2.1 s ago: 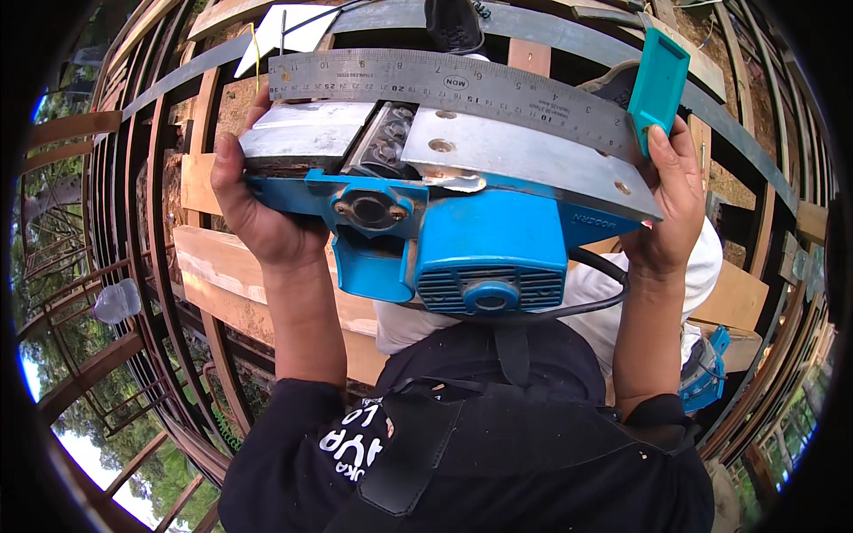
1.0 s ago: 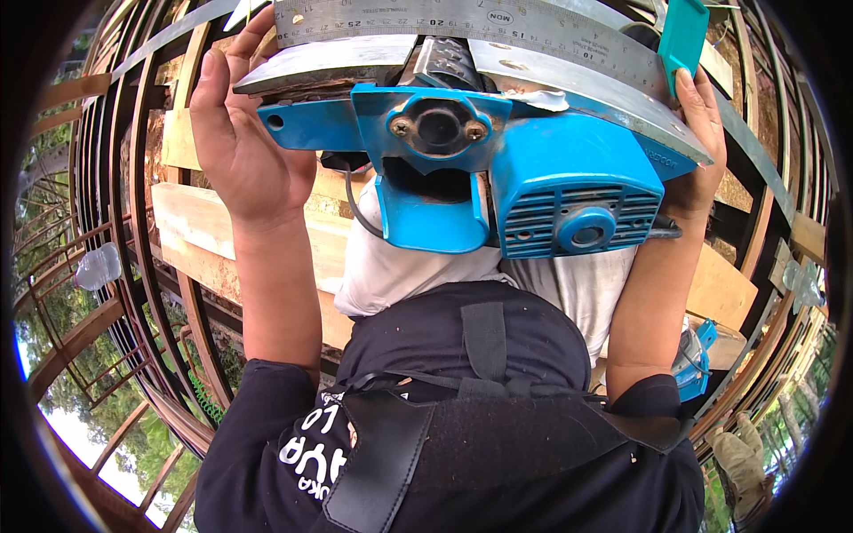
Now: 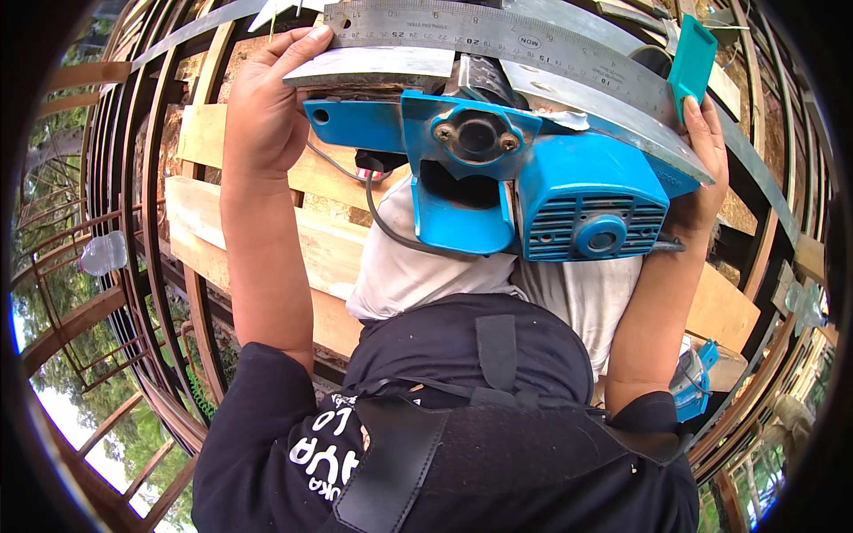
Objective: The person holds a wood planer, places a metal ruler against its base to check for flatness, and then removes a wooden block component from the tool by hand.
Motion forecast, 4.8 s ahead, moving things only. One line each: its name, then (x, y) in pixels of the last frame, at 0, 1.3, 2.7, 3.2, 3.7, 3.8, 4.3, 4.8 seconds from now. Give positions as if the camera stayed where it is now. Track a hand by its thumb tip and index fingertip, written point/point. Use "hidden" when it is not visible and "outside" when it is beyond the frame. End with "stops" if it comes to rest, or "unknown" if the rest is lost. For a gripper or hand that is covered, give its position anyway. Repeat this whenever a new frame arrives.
left hand: (319, 32)/(329, 31) (316, 41)/(323, 31) (318, 41)/(323, 33) (312, 42)/(319, 34) (318, 40)/(325, 34) (318, 41)/(324, 34) (311, 60)/(330, 48) (355, 164)/(396, 129)

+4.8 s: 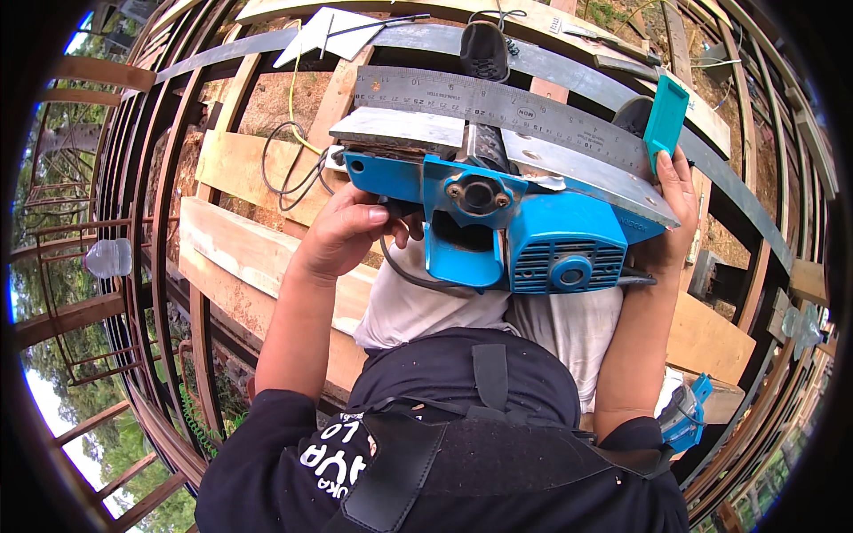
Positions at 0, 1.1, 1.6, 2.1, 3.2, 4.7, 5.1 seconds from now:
blue electric wood planer: (504, 200) (510, 198) (516, 190) (524, 188) (494, 194) (408, 202) (421, 215)
metal square ruler with teal handle: (533, 115) (534, 109) (533, 104) (535, 105) (675, 309) (645, 310) (643, 289)
left hand: (376, 208)/(410, 180) (406, 199)/(416, 193) (413, 200)/(425, 187) (411, 204)/(430, 180) (400, 234)/(404, 176) (366, 165)/(396, 146) (337, 139)/(369, 118)
right hand: (667, 153)/(656, 135) (664, 153)/(652, 132) (666, 149)/(651, 129) (666, 147)/(653, 123) (687, 355)/(682, 349) (648, 357)/(645, 354) (633, 338)/(625, 343)

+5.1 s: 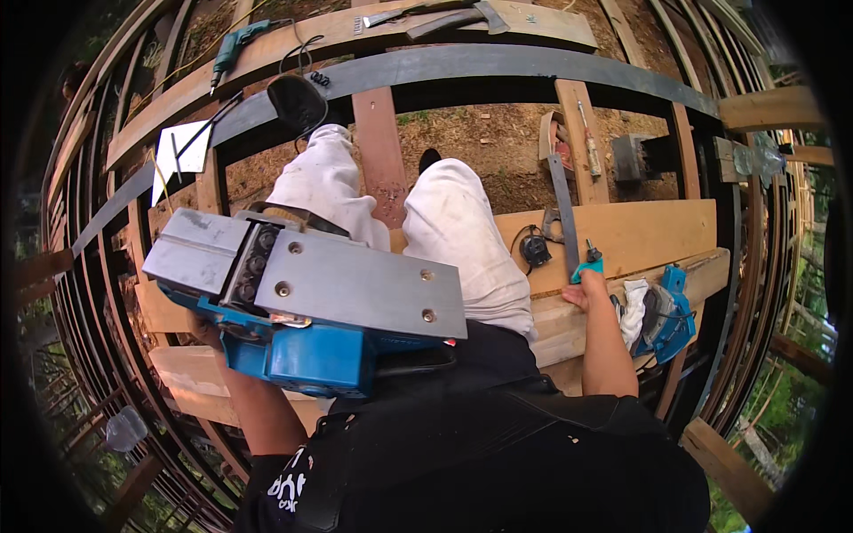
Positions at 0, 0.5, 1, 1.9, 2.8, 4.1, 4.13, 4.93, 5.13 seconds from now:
blue electric wood planer: (296, 306) (308, 280) (299, 321) (292, 317) (297, 319) (290, 326) (290, 326) (284, 313) (275, 319)
metal square ruler with teal handle: (568, 224) (497, 246) stops
black adjustment knob with screw shaft: hidden (227, 246) (233, 283) (223, 276) (228, 282) (217, 294) (218, 294) hidden hidden
left hand: (203, 290)/(217, 255) (221, 248)/(239, 214) (201, 272)/(244, 248) (215, 294)/(238, 254) (209, 280)/(250, 245) (209, 305)/(228, 258) (214, 308)/(225, 260) (199, 288)/(231, 247) (213, 262)/(252, 227)
right hand: (580, 273)/(575, 280) (366, 302)/(358, 176) (343, 360)/(321, 236) (266, 281)/(270, 177) (262, 255)/(257, 190) (260, 251)/(253, 204) (258, 255)/(252, 204) (260, 262)/(239, 195) (278, 258)/(240, 191)

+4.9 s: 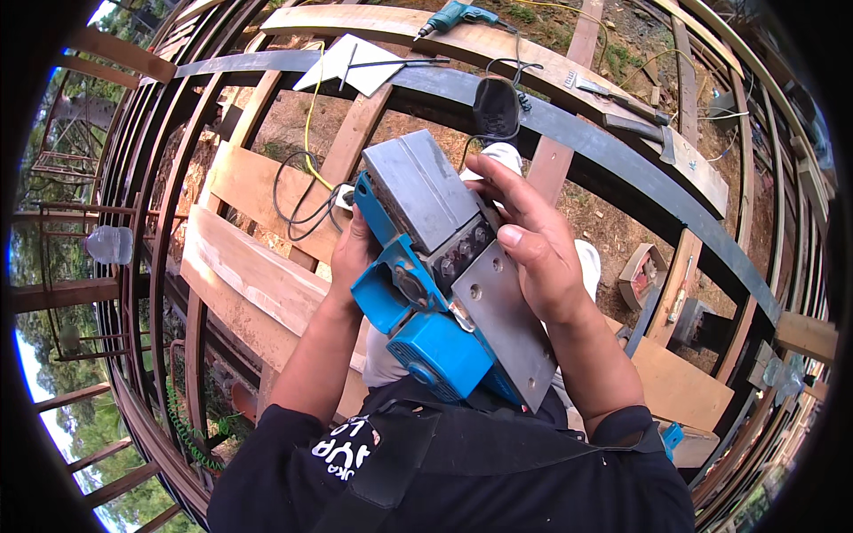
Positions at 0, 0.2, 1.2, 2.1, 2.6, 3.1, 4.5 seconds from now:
blue electric wood planer: (443, 282) (419, 280) (425, 283) (444, 283) (463, 292) (477, 305) (468, 305)
left hand: (352, 202)/(401, 190) (378, 189)/(428, 187) (387, 180)/(431, 180) (387, 179)/(432, 178) (400, 186)/(446, 191) (404, 201)/(445, 199) (400, 185)/(446, 205)
right hand: (501, 236)/(486, 164) (495, 239)/(482, 159) (503, 272)/(504, 190) (520, 275)/(523, 194) (539, 264)/(531, 195) (519, 260)/(515, 200) (531, 257)/(513, 208)

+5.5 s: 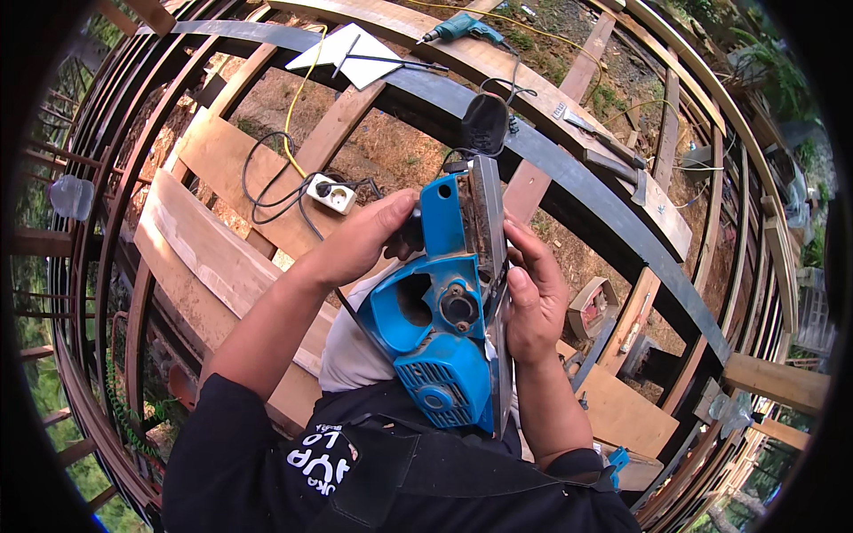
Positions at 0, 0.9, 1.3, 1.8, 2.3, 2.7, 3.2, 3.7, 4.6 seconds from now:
left hand: (415, 193)/(440, 226) (413, 190)/(439, 214) (416, 188)/(448, 210) (416, 204)/(423, 232) (412, 192)/(430, 220) (420, 198)/(440, 212) (411, 179)/(447, 203) (419, 185)/(437, 214) (411, 189)/(435, 217)

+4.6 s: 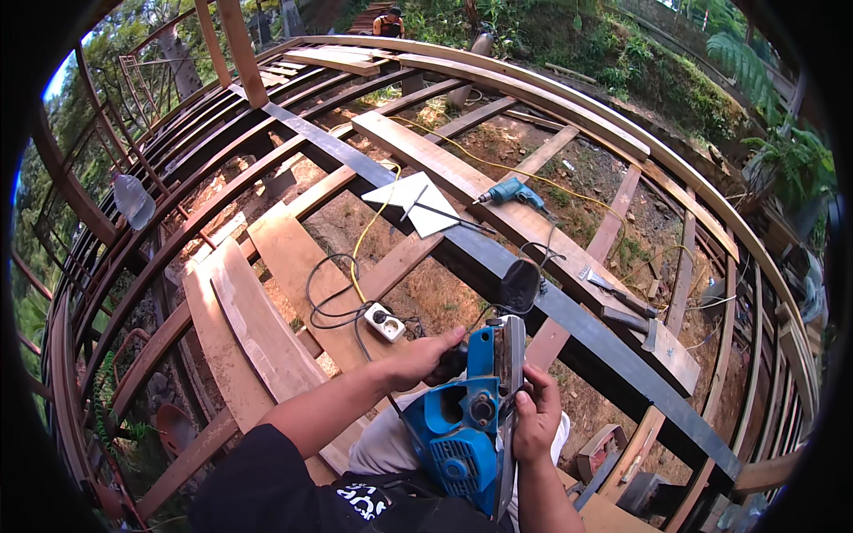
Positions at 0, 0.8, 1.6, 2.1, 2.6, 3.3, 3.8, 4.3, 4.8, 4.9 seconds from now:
blue electric wood planer: (472, 418) (468, 416) (476, 424) (472, 422) (471, 420) (476, 421) (481, 418) (484, 421) (502, 417) (499, 416)
black adjustment knob with screw shaft: (453, 361) (453, 359) (465, 354) (457, 357) (456, 352) (457, 354) (468, 352) (457, 351) (319, 313) (293, 339)
left hand: (457, 331)/(470, 355) (457, 334)/(468, 354) (465, 350)/(467, 356) (465, 336)/(472, 357) (456, 325)/(471, 338) (458, 337)/(469, 351) (469, 349)/(478, 345) (454, 337)/(466, 351) (321, 317)/(324, 310) (298, 344)/(291, 337)
right hand: (520, 394)/(527, 369) (518, 393)/(526, 368) (523, 397)/(532, 372) (520, 393)/(527, 368) (522, 390)/(528, 367) (516, 387)/(533, 349) (525, 382)/(543, 346) (527, 380)/(545, 344) (545, 372)/(558, 340) (540, 370)/(554, 338)

